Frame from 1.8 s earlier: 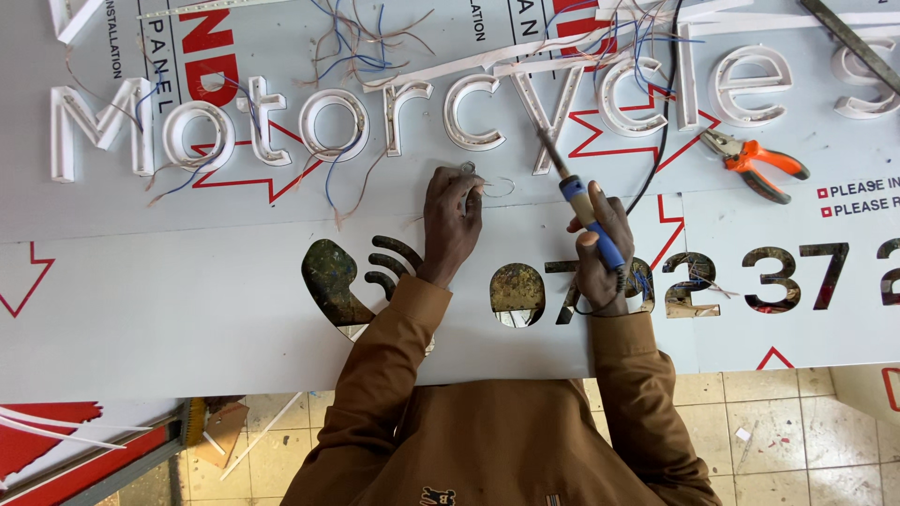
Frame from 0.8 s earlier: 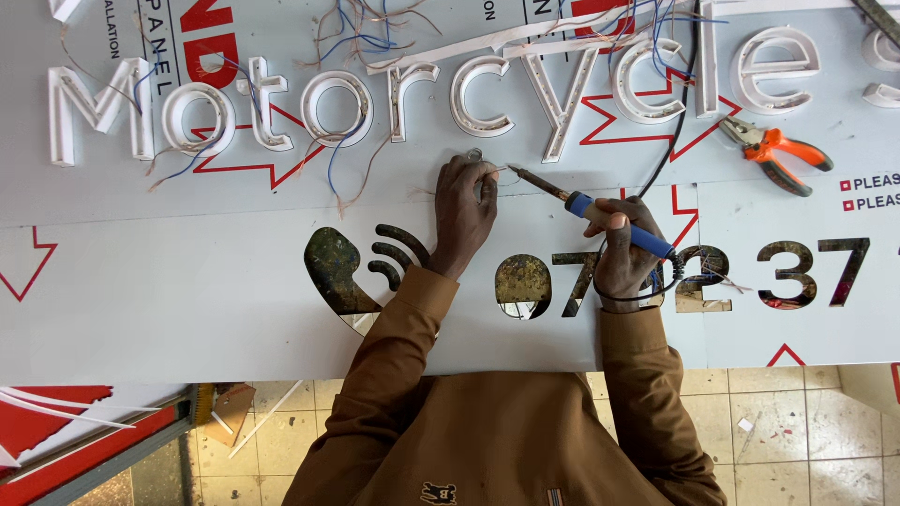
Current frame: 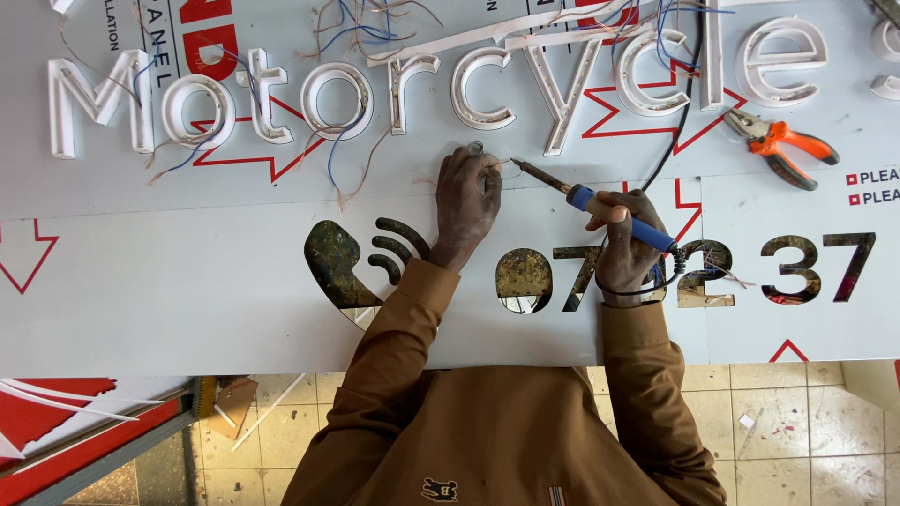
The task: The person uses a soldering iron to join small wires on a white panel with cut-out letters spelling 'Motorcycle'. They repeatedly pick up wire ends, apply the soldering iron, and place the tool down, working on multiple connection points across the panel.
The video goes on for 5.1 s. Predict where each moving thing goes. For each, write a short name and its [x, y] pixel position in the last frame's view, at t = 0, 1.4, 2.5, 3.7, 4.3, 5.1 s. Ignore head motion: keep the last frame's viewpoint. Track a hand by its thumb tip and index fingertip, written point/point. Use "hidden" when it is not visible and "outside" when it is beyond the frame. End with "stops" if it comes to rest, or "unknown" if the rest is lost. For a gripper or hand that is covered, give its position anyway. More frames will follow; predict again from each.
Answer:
blue-handled soldering iron: [581, 198] [623, 183] [765, 83] [684, 109] [626, 177] [567, 122]
short brown wire: [496, 163] outside hidden hidden hidden hidden
short brown wire: hidden hidden [600, 6] [463, 109] [490, 166] [488, 166]
left hand: [492, 166]/[495, 165] outside [582, 6]/[588, 4] [452, 113]/[456, 98] [486, 181]/[496, 165] [480, 159]/[477, 147]
right hand: [622, 208]/[599, 198] [684, 192]/[644, 188] [814, 118]/[786, 92] [740, 135]/[713, 110] [688, 190]/[653, 169] [522, 167]/[519, 171]

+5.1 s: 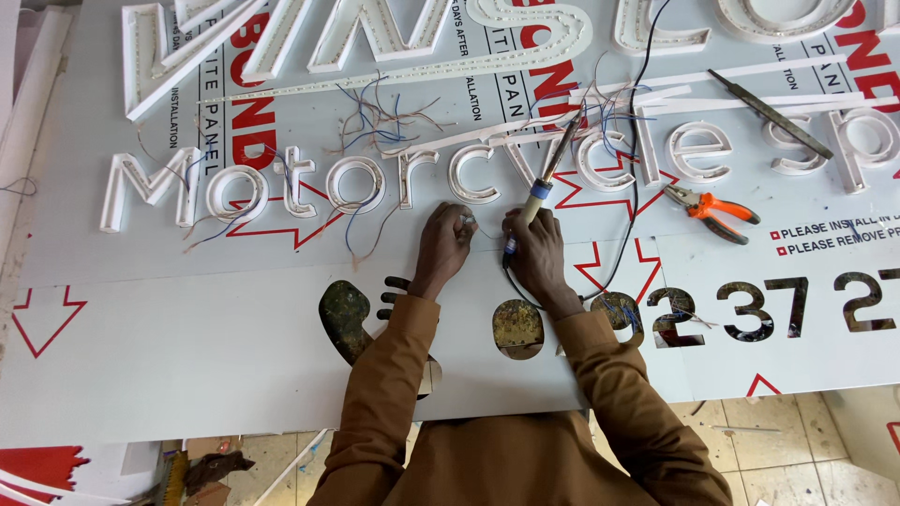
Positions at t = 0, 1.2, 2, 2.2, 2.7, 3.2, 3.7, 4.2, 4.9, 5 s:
blue-handled soldering iron: [540, 190] [548, 177] [593, 206] [624, 186] [602, 251] [596, 261] [588, 260] stops
short brown wire: [478, 229] [482, 229] [460, 221] [468, 224] [489, 237] stops
left hand: [472, 224]/[469, 214] [479, 227]/[475, 230] [461, 225]/[463, 219] [467, 227]/[469, 223] [491, 242]/[492, 240] stops
right hand: [507, 226]/[505, 229] [490, 229]/[507, 226] [538, 263]/[553, 257] [607, 263]/[616, 213] [650, 265]/[627, 246] [647, 273]/[621, 260] [638, 273]/[613, 260] stops

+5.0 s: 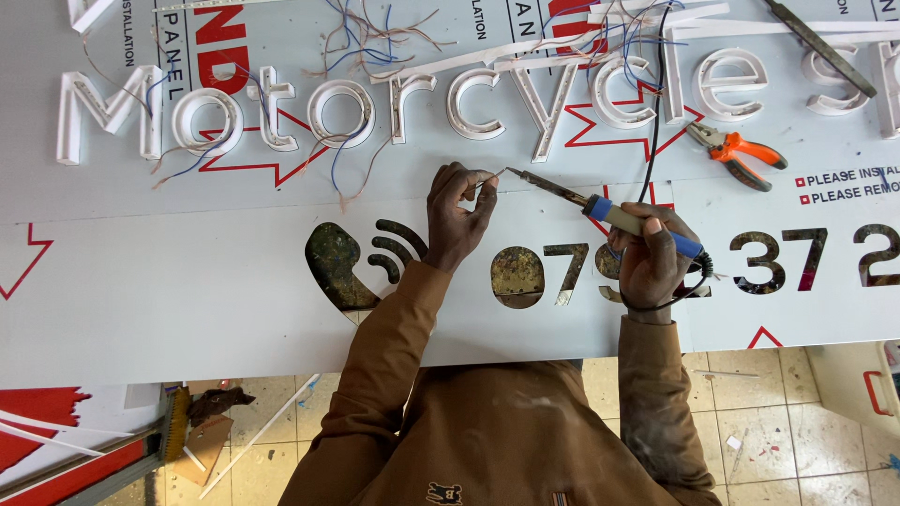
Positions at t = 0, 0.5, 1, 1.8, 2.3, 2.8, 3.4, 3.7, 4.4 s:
blue-handled soldering iron: [596, 208] [603, 206] [627, 184] [683, 167] [635, 184] [602, 211] [593, 213] stops
short brown wire: [489, 179] [492, 177] [436, 77] hidden hidden hidden hidden hidden hidden
short blue wire: hidden hidden hidden hidden [496, 34] [484, 180] stops
left hand: [495, 180]/[492, 177] [496, 182]/[494, 178] [438, 81]/[443, 83] [578, 18]/[579, 6] [496, 34]/[498, 36] [490, 187]/[489, 186] stops
right hand: [650, 224]/[624, 211] [657, 223]/[631, 204] [686, 197]/[651, 185] [734, 188]/[703, 171] [694, 193]/[662, 178] [661, 223]/[629, 207] [652, 227]/[621, 210] stops

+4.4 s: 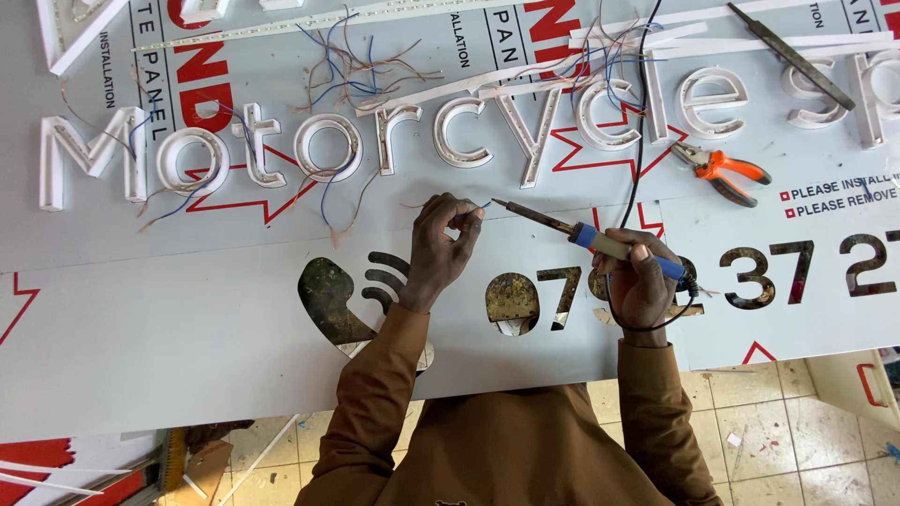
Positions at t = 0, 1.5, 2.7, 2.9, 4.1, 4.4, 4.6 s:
blue-handled soldering iron: [582, 235] [592, 234] [662, 171] [686, 135] [619, 191] [603, 234] [597, 238]
short brown wire: hidden hidden hidden hidden [428, 138] [472, 210] [476, 210]
left hand: [480, 212]/[479, 217] [481, 212]/[479, 218] [446, 68]/[440, 32] [513, 57]/[516, 40] [423, 149]/[427, 142] [462, 211]/[465, 204] [475, 214]/[477, 209]
right hand: [638, 250]/[610, 233] [648, 248]/[617, 231] [710, 193]/[688, 178] [727, 166]/[708, 145] [677, 208]/[649, 188] [662, 244]/[629, 229] [653, 250]/[624, 234]

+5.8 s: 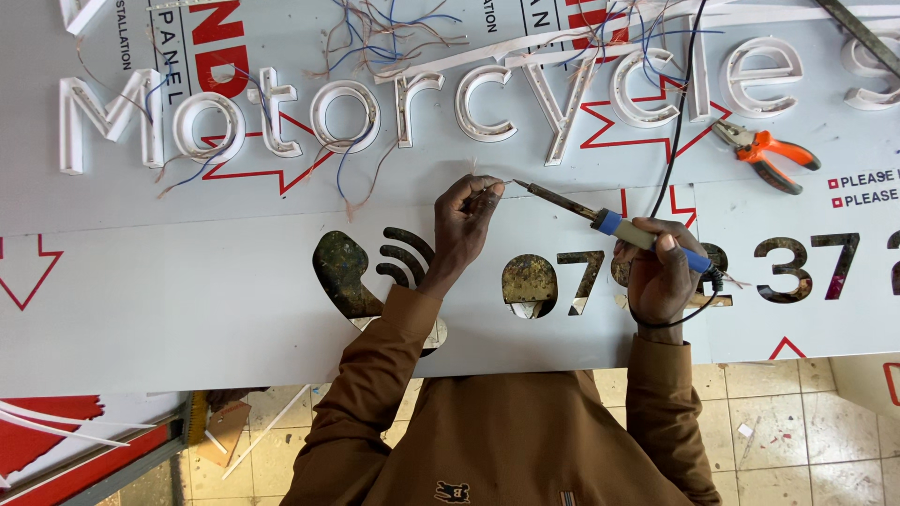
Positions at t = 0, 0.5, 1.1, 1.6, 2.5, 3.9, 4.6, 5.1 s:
blue-handled soldering iron: [606, 222] [607, 221] [610, 223] [632, 204] [696, 151] [623, 213] [607, 221] [604, 220]
short brown wire: [502, 183] [502, 182] [501, 183] [482, 144] hidden hidden hidden hidden
left hand: [500, 186]/[503, 184] [500, 186]/[502, 182] [499, 188]/[499, 183] [481, 147]/[481, 145] [494, 7]/outside [505, 187]/[507, 184] stops
right hand: [667, 240]/[636, 224] [665, 240]/[636, 223] [668, 240]/[639, 223] [693, 221]/[661, 203] [757, 168]/[724, 154] [686, 229]/[653, 212] [667, 238]/[637, 222] [663, 237]/[633, 221]

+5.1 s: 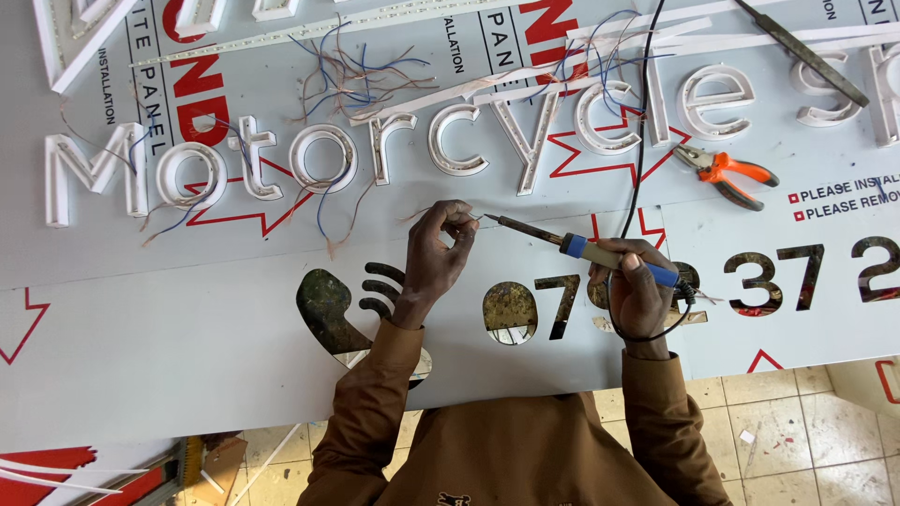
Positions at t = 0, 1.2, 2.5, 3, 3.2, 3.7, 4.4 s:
blue-handled soldering iron: [572, 245] [610, 218] [668, 189] [665, 186] [633, 202] [583, 231] [576, 239]
short brown wire: [470, 219] [411, 83] hidden hidden hidden hidden hidden
short blue wire: hidden hidden hidden outside [432, 100] [473, 220] [474, 219]
left hand: [474, 223]/[473, 211] [405, 85]/[406, 77] [561, 55]/[558, 60] outside [419, 91]/[421, 92] [475, 223]/[475, 219] [476, 219]/[477, 218]
right hand: [629, 259]/[600, 244] [675, 234]/[640, 215] [731, 212]/[699, 190] [728, 204]/[691, 190] [699, 215]/[665, 196] [644, 238]/[610, 224] [636, 246]/[604, 232]

